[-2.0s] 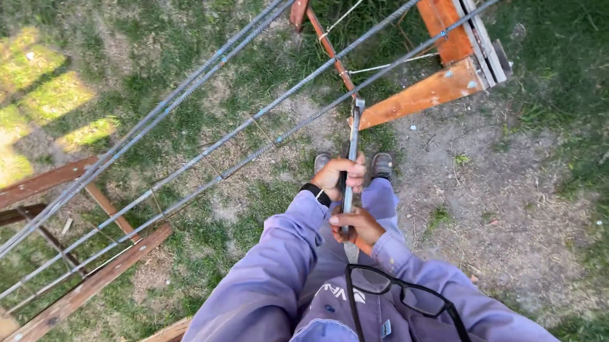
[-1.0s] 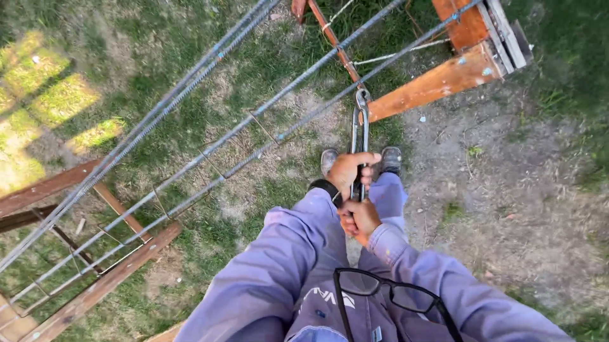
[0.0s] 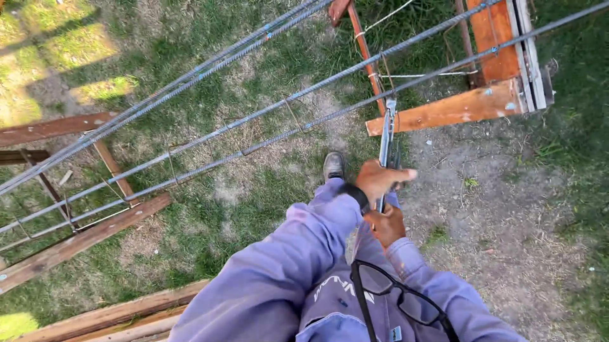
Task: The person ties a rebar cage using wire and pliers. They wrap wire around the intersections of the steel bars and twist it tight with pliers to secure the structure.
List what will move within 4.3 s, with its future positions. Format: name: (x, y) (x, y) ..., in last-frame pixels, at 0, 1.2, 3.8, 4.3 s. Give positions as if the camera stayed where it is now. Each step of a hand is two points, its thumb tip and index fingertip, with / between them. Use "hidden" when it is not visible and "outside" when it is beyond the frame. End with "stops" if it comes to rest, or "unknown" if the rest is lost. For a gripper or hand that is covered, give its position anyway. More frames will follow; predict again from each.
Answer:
long steel pliers: (386, 147) (402, 167) (362, 124) (372, 198)
small coil of tie wire: hidden hidden (341, 115) (344, 169)
left hand: (412, 174)/(399, 175) (421, 184)/(405, 172) unknown
right hand: (368, 209)/(370, 211) (379, 220)/(381, 224) (364, 139)/(372, 142) (383, 219)/(394, 223)

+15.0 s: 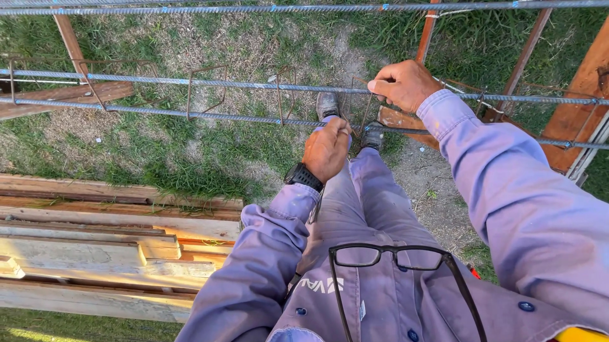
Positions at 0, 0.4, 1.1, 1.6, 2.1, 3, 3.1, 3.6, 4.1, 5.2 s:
small coil of tie wire: (317, 204) (331, 182) (333, 181) (333, 183) (335, 187) (334, 186) (334, 186) (335, 183) (332, 181) (441, 5)
left hand: (344, 132)/(349, 131) (362, 113)/(364, 109) (373, 99)/(365, 111) (373, 98)/(366, 108) (373, 99)/(365, 108) (373, 100)/(366, 108) (372, 99)/(365, 106) (373, 96)/(369, 106) (371, 99)/(369, 107) (405, 68)/(401, 68)
right hand: (370, 84)/(376, 93) (369, 85)/(372, 82) (374, 72)/(371, 77) (372, 68)/(376, 72) (379, 81)/(374, 81) (374, 104)/(387, 86) (369, 103)/(386, 83) (377, 97)/(383, 98) (370, 91)/(375, 79) (377, 90)/(377, 92)

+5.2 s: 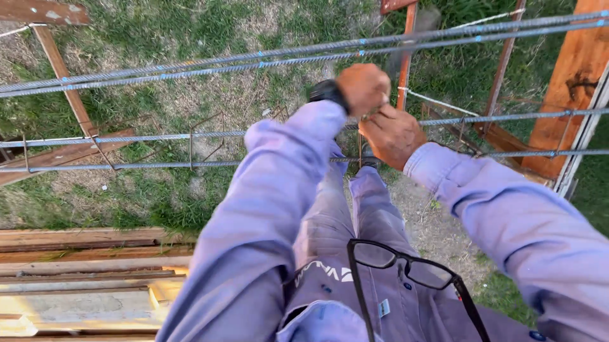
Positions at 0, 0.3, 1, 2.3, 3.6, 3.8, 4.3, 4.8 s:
long steel pliers: hidden hidden hidden (572, 120) (418, 81) (409, 89) (401, 90) (409, 82)
small coil of tie wire: (411, 43) (449, 79) hidden (357, 101) (370, 87) (372, 82) (379, 85) (376, 87)
left hand: (387, 100)/(384, 99) (427, 105)/(393, 91) (366, 138)/(364, 114) (365, 116)/(350, 128) (368, 110)/(380, 104) (369, 109)/(379, 104) (369, 113)/(381, 99) (368, 110)/(384, 98)
right hand: (363, 126)/(363, 128) (365, 114)/(361, 117) (368, 117)/(370, 122) outside (460, 62)/(408, 66) (439, 66)/(394, 73) (419, 64)/(384, 64) (429, 46)/(435, 55)

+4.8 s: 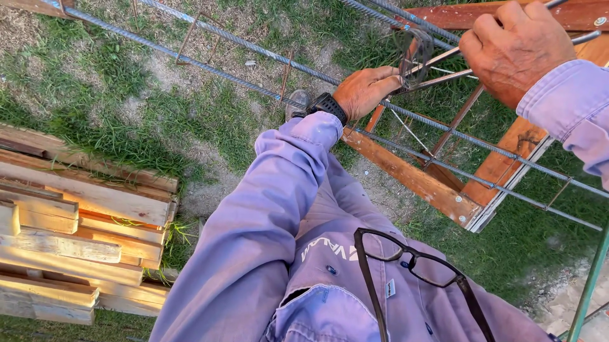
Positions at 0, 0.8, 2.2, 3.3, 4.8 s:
long steel pliers: (450, 65) (438, 117) (482, 69) (459, 75) (417, 175)
left hand: (402, 75)/(411, 76) (458, 114)/(463, 108) (474, 95)/(479, 77) (495, 86)/(470, 81) (491, 236)/(473, 206)
right hand: (484, 37)/(486, 47) (477, 143)/(496, 148) (503, 56)/(507, 55) (519, 26)/(520, 16) (459, 223)/(443, 204)

